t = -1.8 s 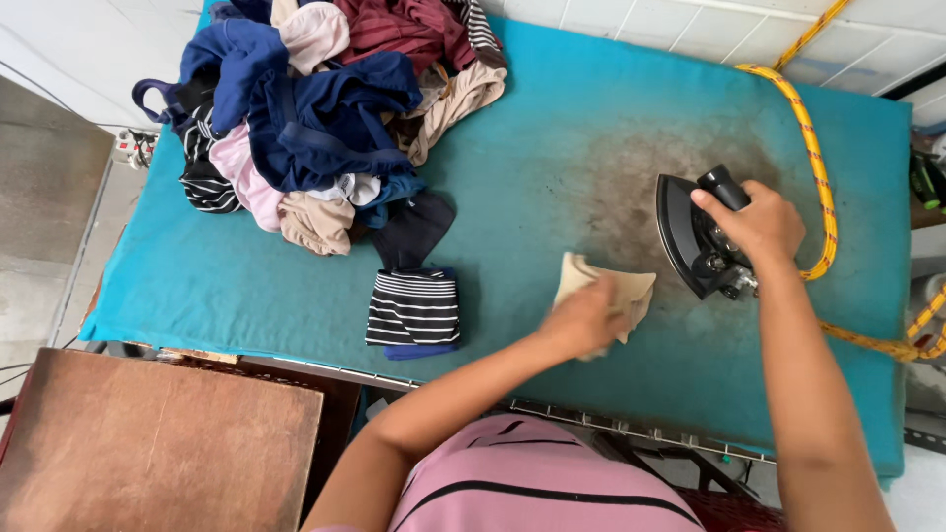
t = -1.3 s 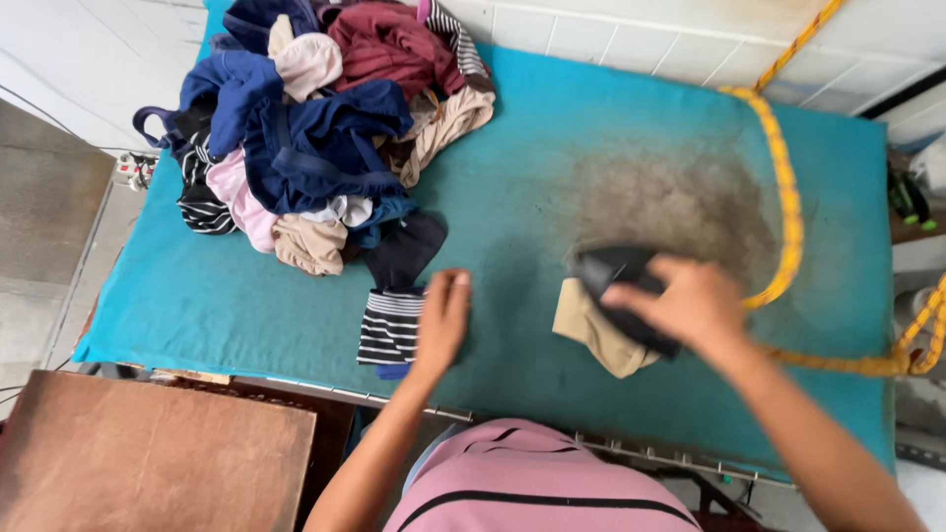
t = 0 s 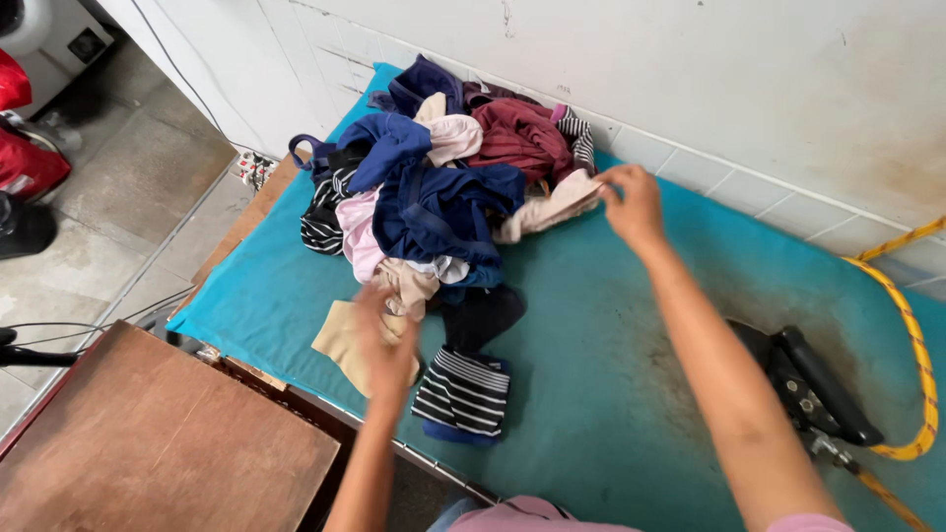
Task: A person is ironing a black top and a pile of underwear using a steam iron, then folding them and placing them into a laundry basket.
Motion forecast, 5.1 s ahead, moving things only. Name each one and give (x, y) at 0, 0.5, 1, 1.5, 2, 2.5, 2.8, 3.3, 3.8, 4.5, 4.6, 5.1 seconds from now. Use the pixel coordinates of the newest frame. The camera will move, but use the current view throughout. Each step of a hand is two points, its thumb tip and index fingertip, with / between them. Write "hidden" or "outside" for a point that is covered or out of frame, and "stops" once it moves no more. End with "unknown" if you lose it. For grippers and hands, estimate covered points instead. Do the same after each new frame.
pale pink underwear: (554, 204) (713, 335) (700, 350) (644, 374) (694, 473) (688, 384) (657, 367) (633, 398) (620, 399) (478, 400) (493, 410) outside
folded striped and blue underwear stack: (463, 395) (463, 395) (463, 395) (463, 395) (463, 395) (463, 395) (463, 395) (463, 395) (463, 395) (445, 366) (463, 372) outside
left hand: (411, 319)/(395, 302) (656, 307)/(692, 282) (528, 238)/(555, 245) (609, 378)/(633, 326) (580, 427)/(550, 414) (601, 302)/(590, 284) (555, 387)/(567, 376) (583, 351)/(594, 330) (682, 479)/(661, 402) (479, 402)/(439, 385) (499, 407)/(463, 388) outside
right hand: (598, 196)/(596, 189) (864, 280)/(814, 273) (835, 405)/(820, 375) (789, 425)/(777, 348) outside (836, 494)/(857, 455) (785, 531)/(794, 503) (723, 445)/(741, 421) (675, 438)/(660, 396) (560, 458)/(566, 437) (549, 457)/(553, 444) outside

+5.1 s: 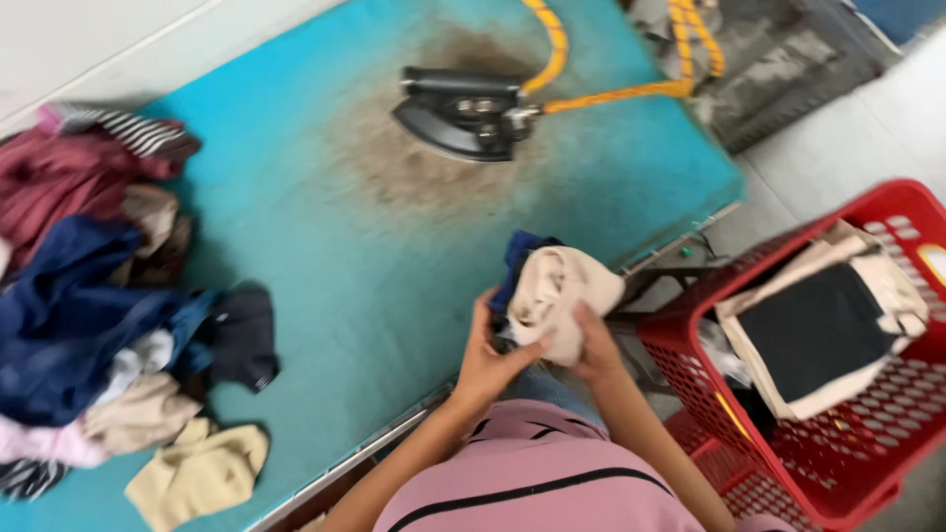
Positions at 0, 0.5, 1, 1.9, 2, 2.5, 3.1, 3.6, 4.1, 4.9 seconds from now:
pale pink underwear: (562, 300) (738, 347) (717, 343) hidden hidden hidden hidden hidden hidden hidden
navy blue underwear: (67, 318) (67, 318) (67, 318) (84, 303) (173, 303) (309, 210) (319, 267) (337, 245) (285, 170) (317, 225)
left hand: (555, 353)/(512, 297) (659, 345)/(654, 321) (600, 338)/(595, 322) (28, 363)/outside (105, 341)/(50, 324) (58, 348)/outside (236, 271)/(224, 274) (204, 424)/(126, 385) (100, 272)/(131, 239) (93, 313)/(105, 315)
right hand: (578, 305)/(558, 299) (760, 358)/(737, 353) (717, 354)/(722, 368) (281, 354)/(227, 268) (216, 367)/(145, 257) (440, 165)/(426, 128) (307, 234)/(312, 229) (457, 165)/(447, 168) (400, 98)/(386, 80) (461, 168)/(462, 142)

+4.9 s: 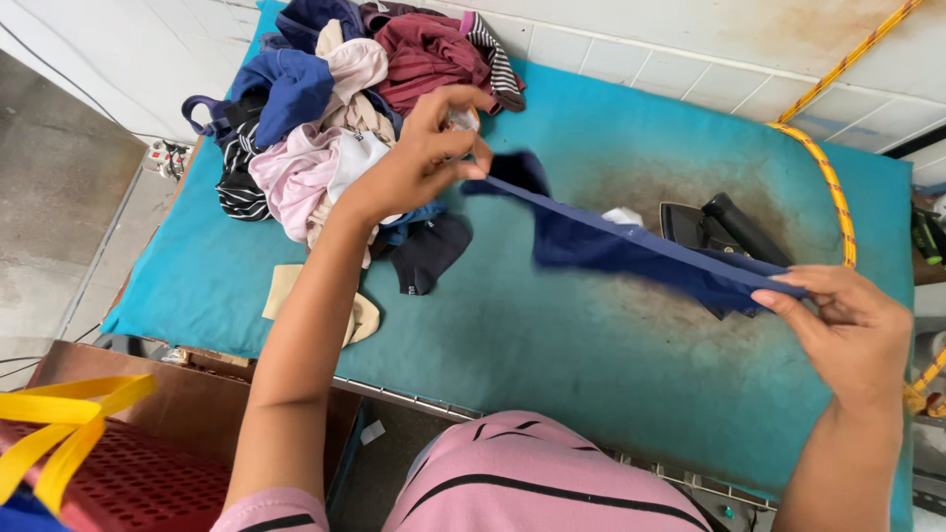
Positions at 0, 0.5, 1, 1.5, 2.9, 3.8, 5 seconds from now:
navy blue underwear: (628, 248) (558, 321) (554, 300) (484, 301) (472, 307) (499, 320) (474, 193)
maroon T-shirt: (429, 56) (429, 56) (429, 56) (429, 56) hidden (611, 240) (751, 194)
left hand: (487, 180)/(484, 185) (450, 288)/(454, 295) (559, 340)/(558, 294) (475, 285)/(461, 278) (504, 308)/(482, 253) (503, 321)/(458, 292) outside
right hand: (761, 308)/(786, 295) (672, 360)/(672, 345) (585, 346)/(618, 313) (540, 346)/(546, 324) unknown

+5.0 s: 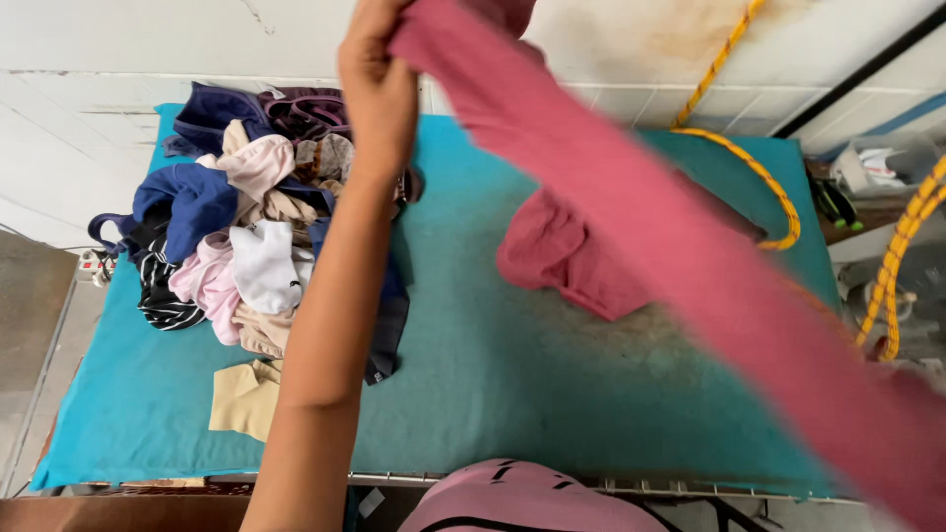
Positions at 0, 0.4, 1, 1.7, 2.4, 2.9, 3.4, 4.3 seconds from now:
black steam iron: (629, 278) (629, 278) (629, 278) (700, 190) (711, 187) stops
maroon T-shirt: (636, 222) (532, 272) (526, 370) (537, 362) (552, 352) (655, 175) (604, 250) (574, 333)
left hand: (415, 59)/(427, 2) (429, 358)/(392, 351) (255, 425)/(257, 408) (350, 388)/(351, 402) (288, 361)/(291, 346) (278, 68)/(281, 57) (320, 340)/(312, 349) (403, 493)/(376, 492)

